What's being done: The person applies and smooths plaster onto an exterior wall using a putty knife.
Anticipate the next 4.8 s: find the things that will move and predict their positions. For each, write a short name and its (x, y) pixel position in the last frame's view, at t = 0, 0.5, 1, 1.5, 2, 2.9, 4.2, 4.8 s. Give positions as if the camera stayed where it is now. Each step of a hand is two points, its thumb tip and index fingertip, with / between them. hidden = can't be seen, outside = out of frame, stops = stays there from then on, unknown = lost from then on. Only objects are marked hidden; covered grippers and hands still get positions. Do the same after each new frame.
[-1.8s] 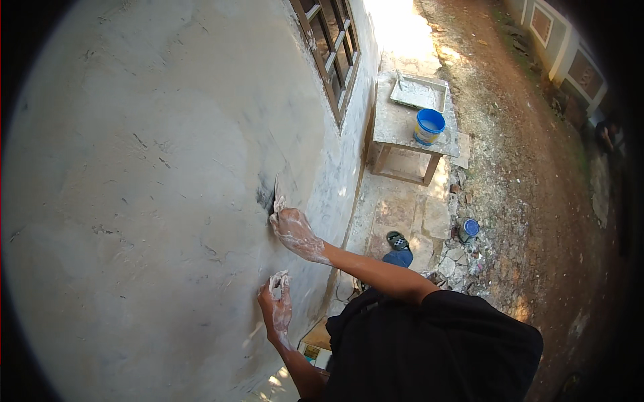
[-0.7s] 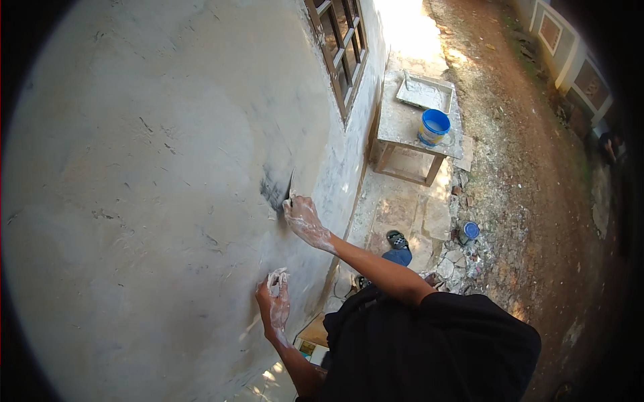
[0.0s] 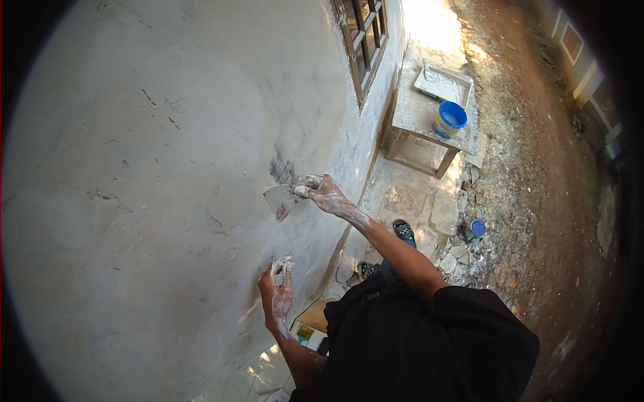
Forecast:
plaster-covered wide putty knife: (284, 199) (302, 183) (298, 192) (327, 177) (285, 177) (323, 180) (278, 176) (272, 197)
right hand: (297, 191)/(294, 190) (314, 177)/(308, 174) (310, 195)/(307, 194) (343, 178)/(338, 178) (296, 179)/(295, 177) (327, 182)/(329, 186) (271, 212)/(275, 211) (273, 238)/(274, 231)

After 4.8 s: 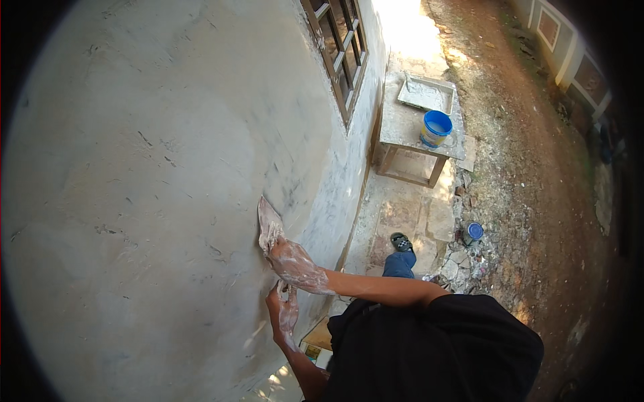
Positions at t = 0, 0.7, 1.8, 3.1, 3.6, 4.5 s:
plaster-covered wide putty knife: (269, 222) (280, 205) (290, 214) (287, 199) (291, 178) (316, 197)
right hand: (273, 261)/(273, 254) (290, 195)/(294, 187) (308, 206)/(305, 200) (286, 221)/(292, 221) (293, 207)/(294, 204) (318, 224)/(318, 218)

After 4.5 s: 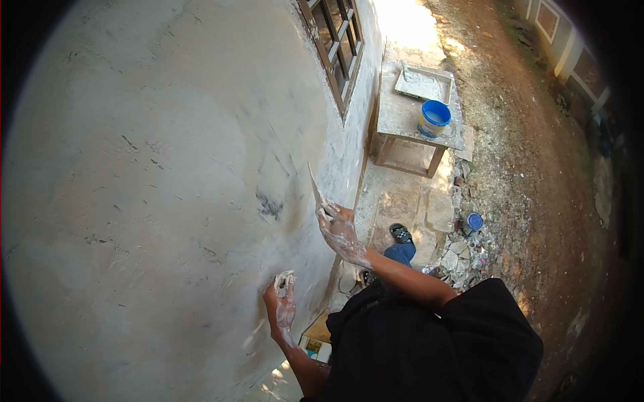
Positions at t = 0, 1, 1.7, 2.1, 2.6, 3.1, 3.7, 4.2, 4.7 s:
plaster-covered wide putty knife: (317, 189) (281, 224) (279, 217) (303, 135) (331, 148) (274, 229) (271, 233) (285, 197) (315, 205)
left hand: (290, 281)/(290, 276) (298, 278)/(298, 275) (296, 278)/(296, 275) (295, 281)/(296, 276) (294, 279)/(294, 274) (295, 282)/(296, 279) (298, 287)/(296, 285) (302, 281)/(303, 278) (303, 280)/(303, 276)
right hand: (319, 216)/(319, 210) (289, 251)/(290, 244) (297, 247)/(292, 236) (305, 151)/(307, 154) (338, 163)/(338, 156) (285, 262)/(282, 252) (286, 264)/(283, 258) (297, 185)/(298, 179) (329, 204)/(327, 208)

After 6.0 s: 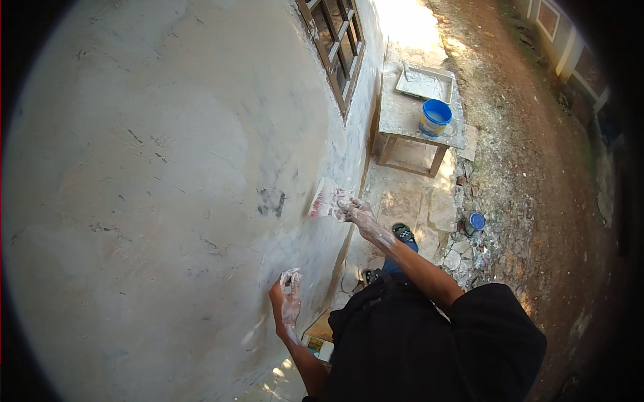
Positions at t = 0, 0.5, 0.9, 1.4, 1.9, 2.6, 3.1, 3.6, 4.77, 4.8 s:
plaster-covered wide putty knife: (328, 199) (288, 220) (267, 215) (291, 166) (337, 122) (341, 136) (276, 222) (298, 172) (274, 239) (278, 234)
right hand: (341, 201)/(339, 206) (299, 244)/(303, 240) (271, 245)/(275, 240) (288, 190)/(296, 191) (337, 127)/(340, 129) (344, 145)/(344, 143) (297, 248)/(292, 238) (300, 193)/(300, 186) (293, 255)/(291, 249) (302, 255)/(300, 250)

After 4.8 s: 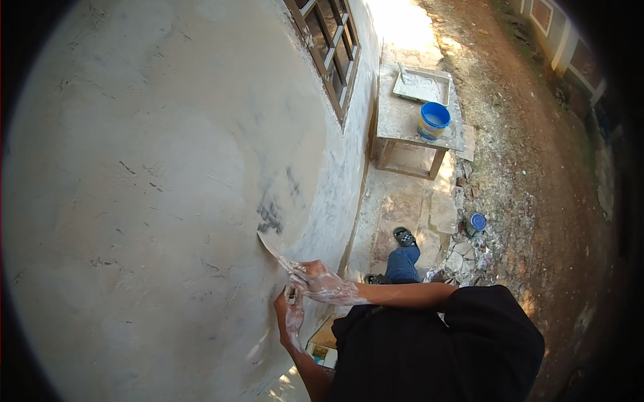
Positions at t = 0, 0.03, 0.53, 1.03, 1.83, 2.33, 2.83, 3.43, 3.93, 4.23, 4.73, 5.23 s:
plaster-covered wide putty knife: (276, 253) (280, 249) (284, 211) (286, 193) (274, 236) (282, 220) (270, 221) (282, 216) (289, 223) (332, 190) (289, 240) (300, 162)
right hand: (296, 269)/(293, 263) (305, 269)/(302, 264) (280, 241)/(284, 238) (285, 215)/(292, 218) (295, 265)/(292, 256) (284, 251)/(287, 247) (273, 254)/(274, 248) (293, 207)/(290, 204) (297, 220)/(301, 226) (341, 193)/(339, 196) (305, 258)/(306, 252) (299, 185)/(307, 185)

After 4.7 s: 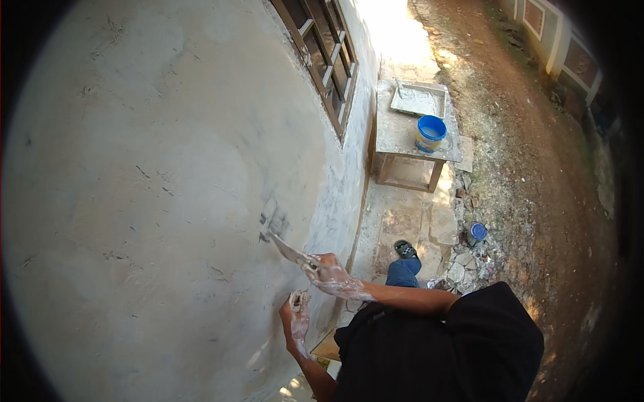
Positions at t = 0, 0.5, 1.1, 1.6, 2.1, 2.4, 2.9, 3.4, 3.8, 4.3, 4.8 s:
plaster-covered wide putty knife: (289, 251) (299, 177) (309, 121) (325, 152) (285, 224) (324, 168) (292, 220) (284, 216) (304, 235) (272, 262) (280, 218)
left hand: (303, 297)/(304, 294) (301, 294)/(302, 292) (299, 292)/(299, 289) (304, 289)/(304, 285) (306, 287)/(306, 287) (314, 286)/(314, 285) (314, 282)/(313, 280) (306, 299)/(304, 296) (305, 311)/(304, 307) (293, 315)/(292, 310) (294, 310)/(295, 308)
right hand: (304, 268)/(305, 262) (298, 199)/(306, 199) (313, 129)/(317, 131) (333, 166)/(335, 163) (296, 253)/(290, 243) (332, 184)/(334, 186) (306, 235)/(303, 228) (283, 244)/(285, 239) (320, 253)/(322, 251) (277, 290)/(278, 283) (279, 249)/(283, 244)

